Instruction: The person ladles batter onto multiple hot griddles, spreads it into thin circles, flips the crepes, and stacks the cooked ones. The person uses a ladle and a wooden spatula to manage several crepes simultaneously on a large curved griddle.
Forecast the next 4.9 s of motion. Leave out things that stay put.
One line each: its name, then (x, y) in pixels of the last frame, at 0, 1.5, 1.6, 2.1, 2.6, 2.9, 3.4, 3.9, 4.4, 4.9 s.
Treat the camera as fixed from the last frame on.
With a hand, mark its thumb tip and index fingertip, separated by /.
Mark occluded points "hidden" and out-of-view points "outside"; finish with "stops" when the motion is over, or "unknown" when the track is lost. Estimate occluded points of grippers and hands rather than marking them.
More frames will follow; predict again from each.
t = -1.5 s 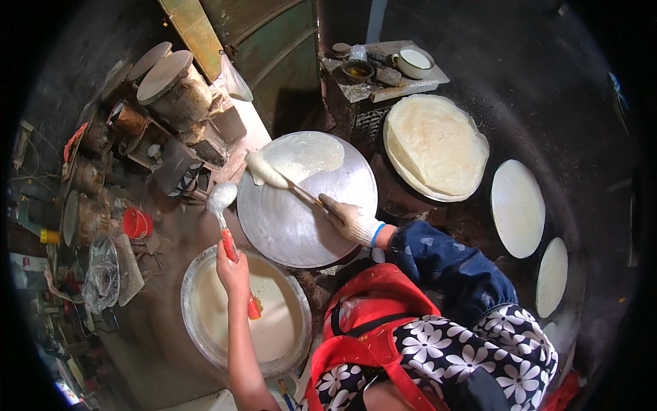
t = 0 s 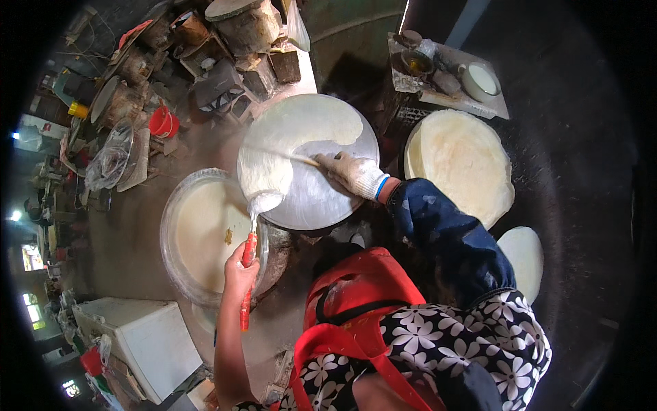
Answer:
metal ladle with red handle: (253, 241) (219, 274) (219, 272) (255, 237) (270, 224) (280, 218) (296, 217) (308, 223) (295, 191) (290, 207)
long wooden spatula: (298, 157) (287, 220) (318, 219) (351, 216) (368, 191) (371, 145) (350, 162) (351, 168) (339, 173) (338, 185)
left hand: (256, 262)/(251, 241) (224, 283)/(231, 274) (226, 281)/(233, 271) (259, 248)/(265, 238) (279, 233)/(282, 224) (290, 227)/(291, 218) (302, 226)/(304, 213) (312, 229)/(317, 221) (301, 183)/(299, 190) (296, 201)/(295, 206)
right hand: (331, 177)/(323, 164) (316, 276)/(317, 246) (340, 283)/(346, 255) (379, 267)/(381, 241) (402, 239)/(401, 214) (388, 184)/(392, 160) (356, 202)/(362, 177) (364, 208)/(368, 184) (353, 213)/(361, 191) (363, 234)/(366, 209)

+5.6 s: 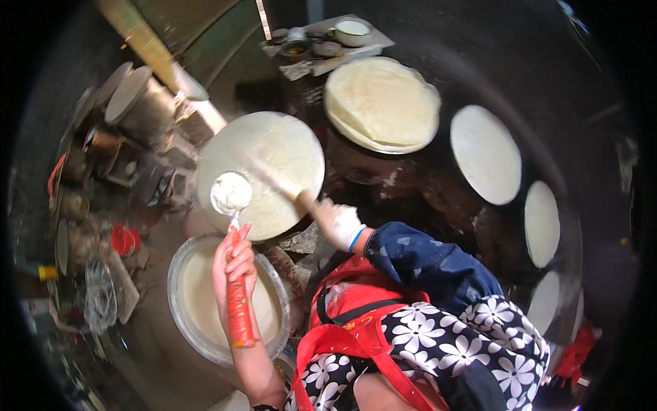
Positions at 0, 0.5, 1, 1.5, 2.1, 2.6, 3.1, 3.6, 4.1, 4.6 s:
metal ladle with red handle: (235, 238) (235, 229) (243, 235) (224, 233) (254, 219) (272, 197) (313, 139) (335, 137) (352, 138) (379, 144)
long wooden spatula: (282, 187) (424, 85) (443, 76) (398, 48) (438, 106) (445, 65) (503, 114) (537, 211) (527, 223) (520, 256)
layered golden cooked crepes: (383, 102) (383, 102) (361, 117) (354, 119) (362, 129) (374, 109) (437, 140) (485, 203) (472, 202) (474, 209)
left hand: (225, 235)/(247, 223) (223, 232)/(252, 216) (226, 239)/(260, 222) (207, 234)/(239, 216) (238, 219)/(274, 208) (259, 195)/(291, 191) (297, 134)/(328, 150) (307, 134)/(337, 142) (324, 132)/(354, 150) (363, 131)/(385, 156)
right hand: (323, 214)/(308, 194) (417, 145)/(434, 130) (422, 122)/(446, 113) (408, 97)/(417, 84) (416, 136)/(440, 129) (417, 113)/(433, 100) (472, 144)/(480, 139) (507, 230)/(517, 231) (496, 242)/(513, 252) (490, 259)/(496, 271)

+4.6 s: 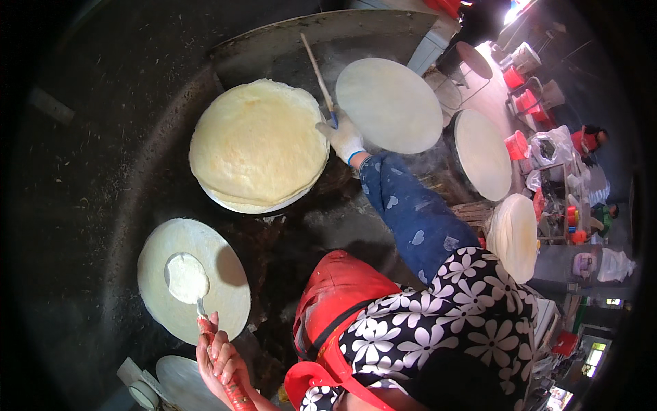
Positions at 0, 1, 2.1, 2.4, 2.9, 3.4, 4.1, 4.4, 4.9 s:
metal ladle with red handle: (204, 321) (209, 326) (222, 294) (243, 244) (247, 251) (231, 322) outside outside outside
long wooden spatula: (320, 80) (319, 73) (616, 213) (551, 239) (491, 247) (399, 164) outside outside outside
layered golden cooked crepes: (260, 143) (282, 123) (551, 240) (556, 223) (500, 240) (500, 240) hidden hidden hidden
left hand: (197, 339)/(213, 313) (206, 333)/(218, 313) (206, 312)/(240, 305) (218, 250)/(262, 251) (221, 261)/(263, 254) (216, 327)/(248, 309) outside outside outside
right hand: (319, 125)/(334, 111) (330, 111)/(338, 97) (597, 251)/(608, 227) (555, 250)/(570, 240) (486, 263)/(506, 252) (411, 225)/(426, 199) outside outside outside

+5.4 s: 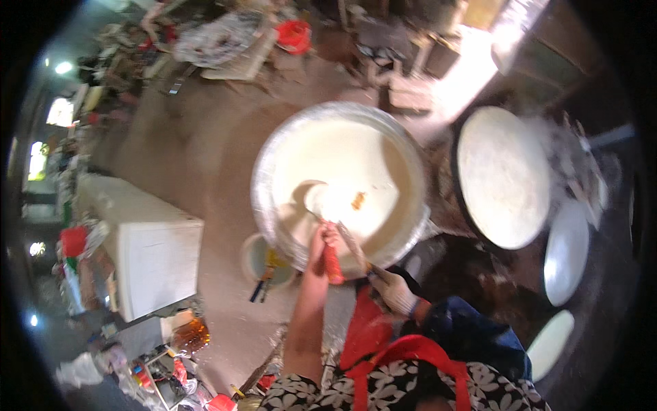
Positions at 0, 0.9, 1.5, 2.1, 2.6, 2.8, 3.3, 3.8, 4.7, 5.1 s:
metal ladle with red handle: (327, 231) (56, 138) (311, 144) (533, 219) (561, 227) (569, 237) (553, 234) (551, 216) (531, 194) (533, 179)
long wooden spatula: (356, 252) (231, 93) (438, 162) (561, 241) (511, 318) (531, 311) (543, 287) (549, 273) (551, 240) (556, 246)
left hand: (325, 222)/(330, 222) (39, 150)/(82, 87) (289, 146)/(346, 139) (527, 203)/(542, 237) (564, 217)/(563, 243) (572, 233)/(565, 253) (560, 236)/(554, 237) (547, 222)/(550, 215) (523, 201)/(530, 193) (526, 189)/(533, 178)
right hand: (371, 275)/(367, 265) (408, 251)/(358, 155) (471, 238)/(479, 195) (552, 313)/(564, 295) (494, 370)/(505, 354) (496, 354)/(512, 347) (511, 307)/(519, 307) (518, 292)/(526, 294) (520, 268)/(532, 267) (534, 275)/(544, 269)

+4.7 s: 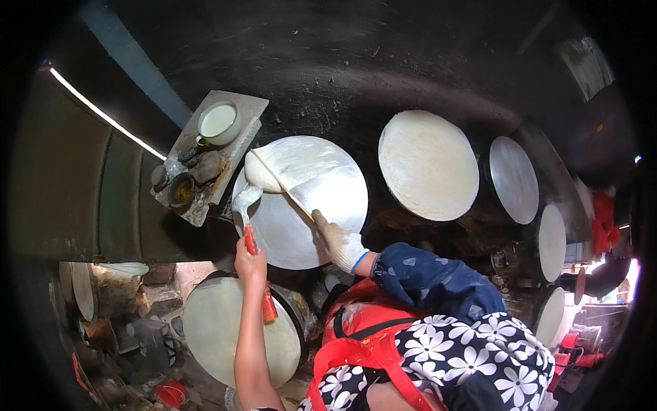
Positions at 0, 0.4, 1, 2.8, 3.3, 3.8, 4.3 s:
metal ladle with red handle: (249, 236) (234, 238) (249, 261) (248, 341) (282, 347) (293, 316) (308, 285)
long wooden spatula: (287, 191) (292, 187) (288, 220) (299, 264) (317, 274) (348, 232) (334, 160)
left hand: (257, 248)/(249, 236) (246, 248)/(234, 236) (255, 270)/(244, 252) (263, 342)/(255, 326) (291, 348)/(292, 333) (301, 317)/(304, 306) (315, 285)/(316, 276)
right hand: (324, 236)/(321, 211) (327, 214)/(321, 195) (349, 241)/(330, 220) (346, 297)/(335, 273) (358, 305)/(351, 281) (384, 261)/(377, 238) (376, 202)/(367, 181)

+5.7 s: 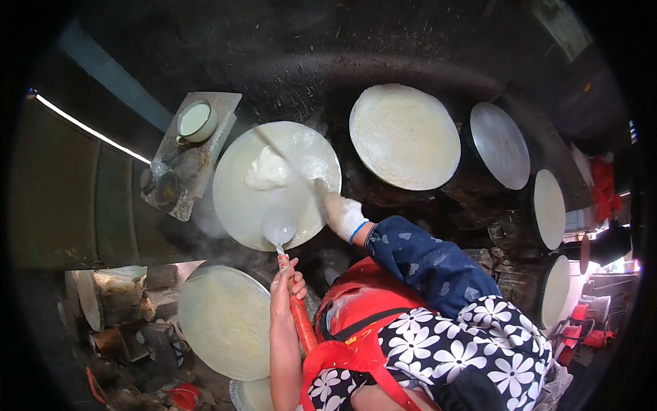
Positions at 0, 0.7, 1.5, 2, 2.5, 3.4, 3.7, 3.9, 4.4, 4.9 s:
metal ladle with red handle: (284, 265) (242, 229) (254, 260) (239, 241) (407, 112) (494, 155) (484, 154) (477, 145) (461, 135) (444, 125)
long wooden spatula: (295, 164) (285, 170) (271, 222) (293, 196) (381, 202) (509, 186) (499, 184) (496, 178) (487, 157) (485, 150)
left hand: (289, 264)/(294, 259) (246, 219)/(249, 226) (250, 262)/(264, 247) (224, 237)/(260, 219) (398, 97)/(428, 107) (499, 156)/(495, 158) (487, 158)/(486, 154) (477, 149)/(478, 143) (460, 139)/(459, 132) (444, 133)/(442, 123)
right hand: (328, 204)/(323, 180) (322, 213)/(318, 190) (315, 259)/(305, 234) (330, 213)/(313, 194) (423, 233)/(413, 211) (493, 211)/(503, 209) (482, 205)/(492, 202) (481, 203)/(489, 197) (473, 186)/(480, 180) (479, 182)/(485, 174)

